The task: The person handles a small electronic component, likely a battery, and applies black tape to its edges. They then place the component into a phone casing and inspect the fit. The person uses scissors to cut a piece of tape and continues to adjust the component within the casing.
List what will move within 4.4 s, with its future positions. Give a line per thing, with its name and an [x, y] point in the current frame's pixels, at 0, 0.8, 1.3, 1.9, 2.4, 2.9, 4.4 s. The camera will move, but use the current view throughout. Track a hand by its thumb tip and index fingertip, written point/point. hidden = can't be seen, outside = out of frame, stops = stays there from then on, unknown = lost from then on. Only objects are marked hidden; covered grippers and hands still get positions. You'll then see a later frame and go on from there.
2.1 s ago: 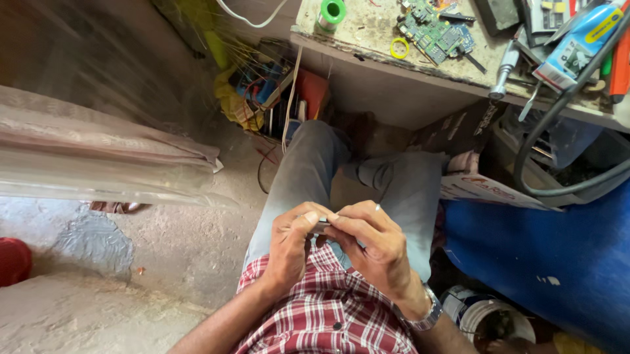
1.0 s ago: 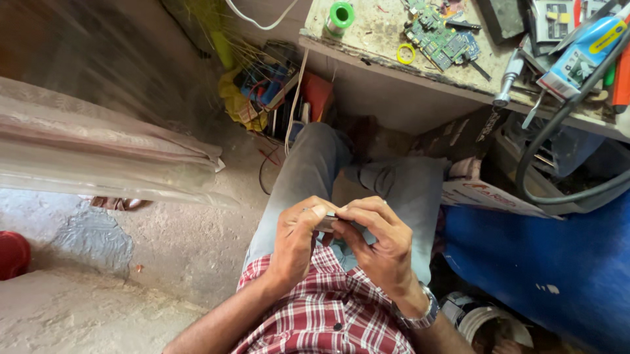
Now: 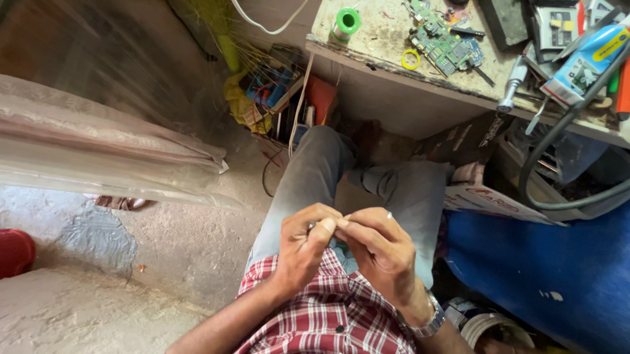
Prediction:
flat phone battery: [315, 226] [318, 236] [316, 226] [321, 220] [326, 211] [325, 200] [304, 200]
left hand: [329, 220]/[341, 227] [337, 233]/[341, 234] [329, 222]/[333, 232] [338, 224]/[324, 225] [341, 213]/[325, 217] [341, 199]/[325, 208] [318, 199]/[308, 206]
right hand: [341, 229]/[344, 221] [344, 237]/[346, 230] [332, 236]/[341, 221] [342, 240]/[346, 229] [352, 235]/[356, 213] outside [364, 66]/[430, 37]

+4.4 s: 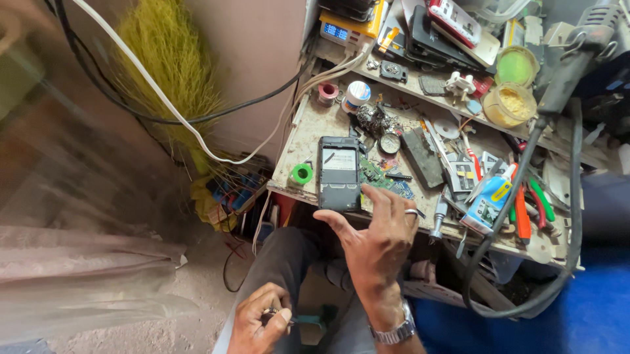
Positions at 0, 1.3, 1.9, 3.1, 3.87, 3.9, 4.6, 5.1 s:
flat phone battery: [273, 315] [298, 306] [297, 298] [302, 304] [308, 306] [308, 306] [311, 323] [316, 334]
left hand: [286, 313]/[277, 320] [311, 304]/[306, 314] [309, 291]/[312, 301] [316, 303]/[312, 311] [323, 307]/[320, 302] [323, 307]/[320, 303] [320, 324]/[321, 316] [328, 346]/[325, 323]
right hand: [318, 209]/[367, 189] [314, 316]/[316, 304] [315, 303]/[313, 298] [322, 314]/[319, 306] [331, 313]/[322, 307] [331, 313]/[322, 308] [331, 333]/[325, 324] [333, 343]/[335, 331]

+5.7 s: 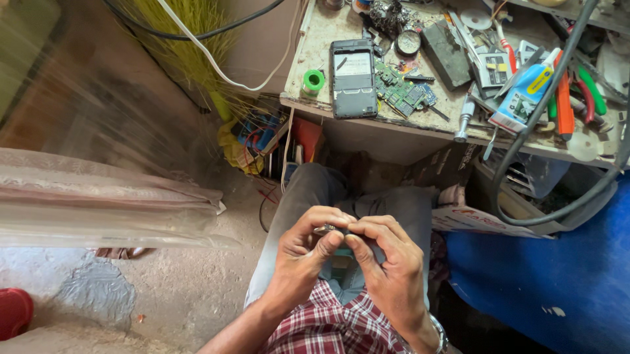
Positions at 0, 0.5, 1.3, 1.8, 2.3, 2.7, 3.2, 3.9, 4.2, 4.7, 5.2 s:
left hand: [339, 238]/[345, 226] [324, 228]/[330, 221] [325, 227]/[332, 218] [325, 222]/[336, 216] [331, 226]/[337, 214] [333, 228]/[335, 212] [335, 228]/[335, 208] [327, 223]/[332, 207] [327, 224]/[331, 211] [325, 223]/[327, 216] [324, 220]/[325, 212]
right hand: [347, 238]/[353, 227] [342, 240]/[349, 221] [342, 234]/[344, 221] [345, 232]/[345, 220] [346, 232]/[346, 220] [346, 232]/[347, 218] [348, 228]/[347, 218] [353, 230]/[348, 215] [343, 238]/[344, 220] [335, 236]/[339, 215] [325, 247]/[338, 208]

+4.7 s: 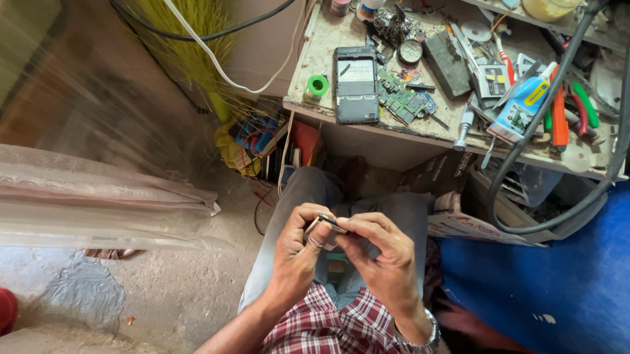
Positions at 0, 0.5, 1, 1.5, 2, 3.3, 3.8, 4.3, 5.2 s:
flat phone battery: [328, 228] [328, 227] [330, 232] [333, 234] [336, 250] [336, 253] [334, 254] [335, 250] [358, 178]
left hand: [327, 226]/[329, 219] [326, 223]/[327, 216] [328, 226]/[329, 220] [331, 229]/[330, 217] [323, 282]/[329, 221] [324, 278]/[324, 227] [322, 276]/[316, 234] [322, 268]/[314, 232] [347, 200]/[339, 147]
right hand: [337, 239]/[342, 219] [327, 250]/[341, 211] [330, 254]/[342, 215] [330, 254]/[343, 218] [336, 267]/[347, 225] [336, 265]/[353, 230] [336, 264]/[351, 229] [337, 259]/[351, 229] [363, 192]/[373, 146]

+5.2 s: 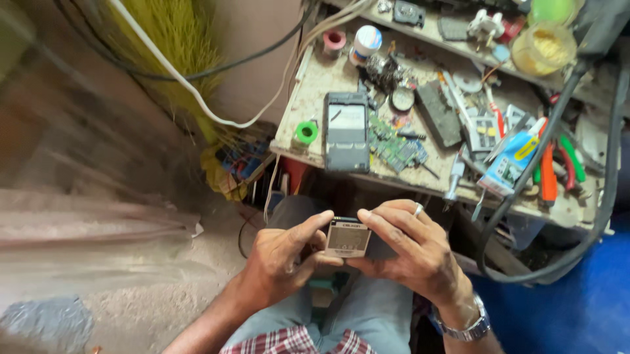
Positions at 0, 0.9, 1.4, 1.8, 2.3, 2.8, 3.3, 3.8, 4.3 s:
flat phone battery: [348, 239] [384, 161] [381, 174] [376, 168] [360, 143] [349, 133] [349, 131] [356, 125] [359, 128]
left hand: [336, 258]/[329, 209] [330, 118]/[324, 107] [348, 116]/[332, 113] [318, 98]/[302, 95] [311, 105]/[305, 103] [310, 106]/[305, 98] [312, 107]/[304, 100] [301, 96]/[311, 81] [343, 162]/[320, 170]
right hand: [352, 252]/[364, 210] [386, 183]/[402, 131] [383, 188]/[401, 152] [377, 182]/[394, 145] [364, 166]/[372, 115] [361, 158]/[357, 112] [361, 156]/[355, 108] [365, 151]/[364, 100] [365, 154]/[370, 104]

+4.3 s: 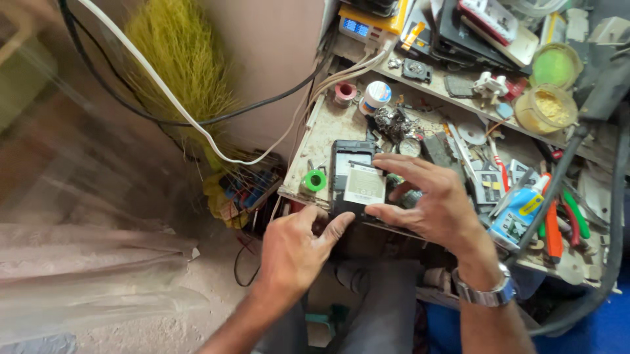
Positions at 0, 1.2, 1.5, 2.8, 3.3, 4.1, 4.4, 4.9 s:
flat phone battery: [365, 185] [339, 347] [335, 353] stops
black open-backed phone casing: [351, 180] [340, 328] [336, 338] [336, 342] stops
left hand: [348, 217]/[325, 221] outside/[327, 311] outside/[325, 319] outside/[324, 324] stops
right hand: [370, 211]/[376, 163] outside/[353, 322] outside/[347, 329] outside/[346, 329] outside/[347, 330] outside/[350, 333] stops

